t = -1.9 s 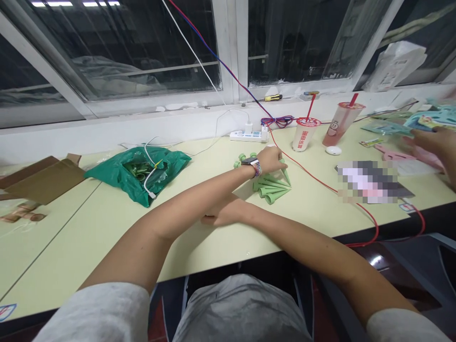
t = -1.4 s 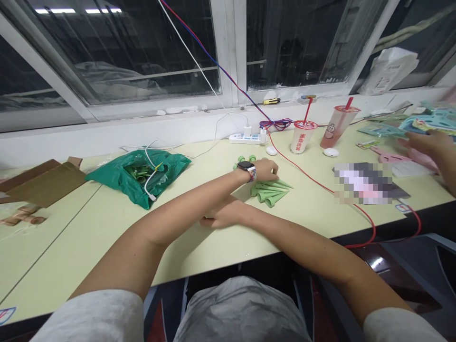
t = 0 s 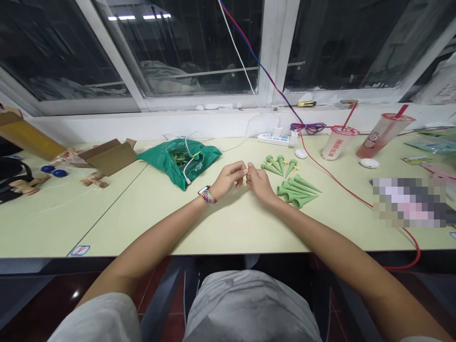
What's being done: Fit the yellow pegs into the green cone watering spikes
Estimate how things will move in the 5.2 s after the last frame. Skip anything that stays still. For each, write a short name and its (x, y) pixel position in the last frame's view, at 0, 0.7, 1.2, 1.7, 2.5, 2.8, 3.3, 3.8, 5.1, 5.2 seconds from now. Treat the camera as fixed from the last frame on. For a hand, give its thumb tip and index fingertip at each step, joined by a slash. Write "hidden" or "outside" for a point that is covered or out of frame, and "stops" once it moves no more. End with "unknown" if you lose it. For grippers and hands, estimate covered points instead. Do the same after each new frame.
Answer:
yellow valve peg: hidden (242, 180) (244, 172) (244, 174) (244, 174) (244, 174) (236, 175) (239, 171) stops
left hand: (250, 171)/(243, 178) (245, 168)/(242, 175) (248, 167)/(237, 176) (247, 171)/(234, 178) (244, 178)/(240, 177) (245, 177)/(238, 179) (241, 172)/(231, 180) (243, 174)/(244, 164) (244, 174)/(242, 173) (242, 174)/(241, 174)
right hand: (247, 161)/(252, 180) (242, 164)/(246, 175) (245, 165)/(249, 178) (245, 171)/(247, 179) (240, 161)/(253, 175) (239, 161)/(251, 176) (240, 177)/(239, 180) (245, 168)/(246, 178) (243, 172)/(243, 177) (242, 171)/(242, 177)

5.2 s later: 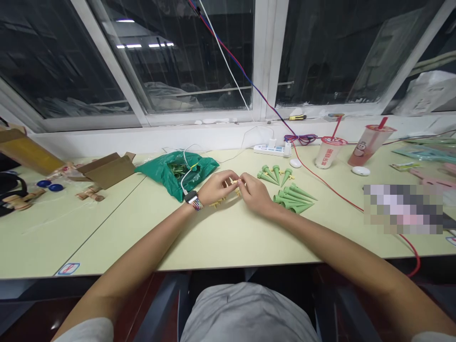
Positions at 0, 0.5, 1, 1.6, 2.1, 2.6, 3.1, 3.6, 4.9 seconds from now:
yellow valve peg: (235, 181) (237, 179) (238, 178) (229, 180) (224, 196) hidden hidden hidden hidden
left hand: (240, 184)/(239, 184) (243, 180)/(237, 187) (242, 183)/(238, 183) (235, 180)/(224, 183) (222, 191)/(224, 196) (223, 201)/(226, 198) (225, 198)/(231, 187) (222, 192)/(230, 186) (220, 196)/(224, 193)
right hand: (239, 181)/(240, 187) (240, 179)/(241, 184) (241, 175)/(243, 183) (245, 177)/(240, 181) (246, 190)/(243, 192) (248, 190)/(242, 189) (236, 200)/(239, 186) (235, 193)/(231, 185) (228, 188)/(226, 183)

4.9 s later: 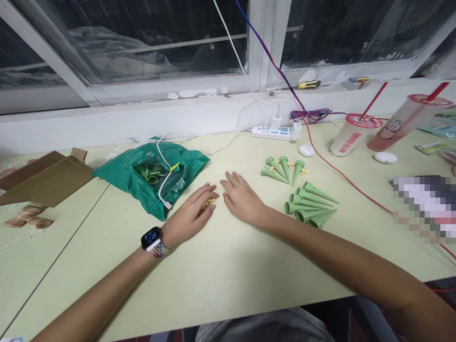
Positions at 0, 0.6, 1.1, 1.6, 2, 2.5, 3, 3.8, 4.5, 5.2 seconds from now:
bunch of plain green cone spikes: (309, 206) (307, 206) (291, 192) (277, 185) (266, 185) (269, 151) (271, 149) (282, 149) stops
bunch of green spikes with yellow pegs: (283, 170) (289, 164) (287, 162) (264, 154) (252, 151) (246, 150) (239, 149) stops
green cone spike: hidden hidden hidden hidden hidden hidden hidden (227, 154) (243, 155) (277, 166)
yellow valve peg: hidden hidden hidden hidden hidden hidden hidden hidden (251, 163) (311, 104)
left hand: (216, 206)/(220, 199) (284, 187)/(300, 173) (287, 175)/(294, 169) (261, 166)/(270, 158) (249, 162)/(256, 154) (244, 159)/(251, 153) (230, 153)/(235, 146) (226, 162)/(228, 159) (251, 167)/(245, 165) (273, 170)/(273, 169)
right hand: (226, 193)/(221, 184) (306, 225)/(306, 189) (294, 207)/(286, 179) (283, 189)/(276, 170) (272, 192)/(260, 181) (270, 153)/(267, 148) (271, 155)/(269, 143) (264, 158)/(258, 155) (249, 165)/(254, 170) (312, 99)/(309, 114)

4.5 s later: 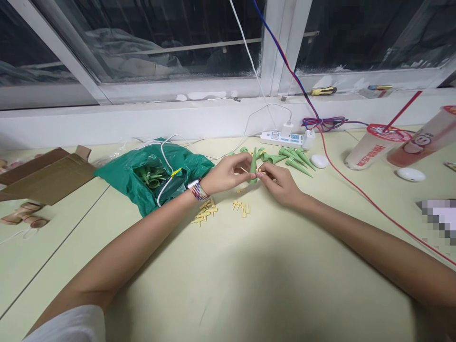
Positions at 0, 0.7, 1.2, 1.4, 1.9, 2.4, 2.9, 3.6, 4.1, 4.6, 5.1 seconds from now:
green cone spike: (254, 165) (290, 179) (294, 173) stops
yellow valve peg: (259, 172) (333, 111) (300, 128) (281, 148) (258, 174) (260, 177) (258, 177) (254, 177) (253, 173) (255, 166) (261, 179)
left hand: (260, 177)/(253, 174) (283, 181)/(283, 179) (286, 172)/(292, 169) (279, 165)/(275, 162) (261, 179)/(255, 185) (267, 177)/(251, 187) (257, 185)/(251, 180) (252, 179)/(248, 185) (257, 171)/(248, 193) (256, 172)/(254, 166) (250, 175)/(247, 181)
right hand: (258, 174)/(262, 180) (335, 106)/(330, 122) (299, 127)/(302, 133) (280, 148)/(284, 155) (255, 166)/(264, 185) (263, 174)/(271, 186) (250, 163)/(272, 180) (253, 174)/(269, 184) (256, 171)/(267, 190) (260, 160)/(273, 178) (254, 165)/(278, 179)

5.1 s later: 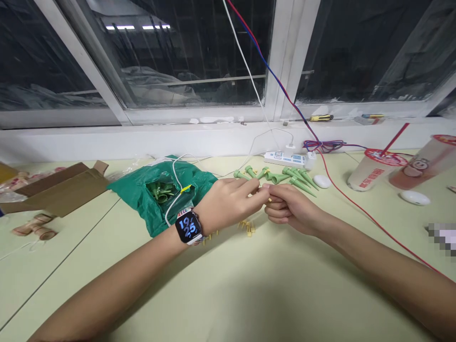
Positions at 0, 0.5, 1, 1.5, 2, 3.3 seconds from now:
yellow valve peg: (269, 199) (258, 196) (262, 188) (263, 185) (260, 186) (222, 205)
left hand: (259, 194)/(255, 200) (259, 188)/(251, 209) (267, 188)/(265, 191) (264, 187)/(263, 188) (264, 189)/(265, 191) (219, 202)/(220, 205)
right hand: (262, 184)/(285, 199) (259, 194)/(266, 206) (265, 188)/(269, 201) (265, 186)/(269, 198) (265, 187)/(268, 199) (258, 214)/(255, 216)

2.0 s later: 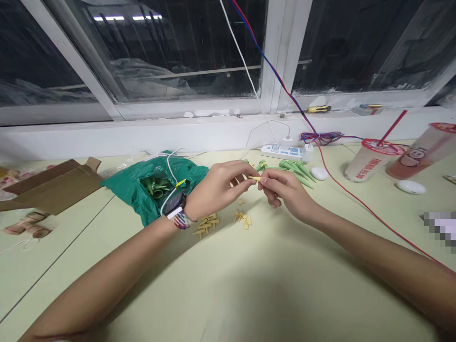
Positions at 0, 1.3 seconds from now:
yellow valve peg: (255, 178) (218, 199)
left hand: (258, 180)/(260, 183) (215, 196)/(216, 199)
right hand: (260, 178)/(264, 191) (254, 207)/(251, 209)

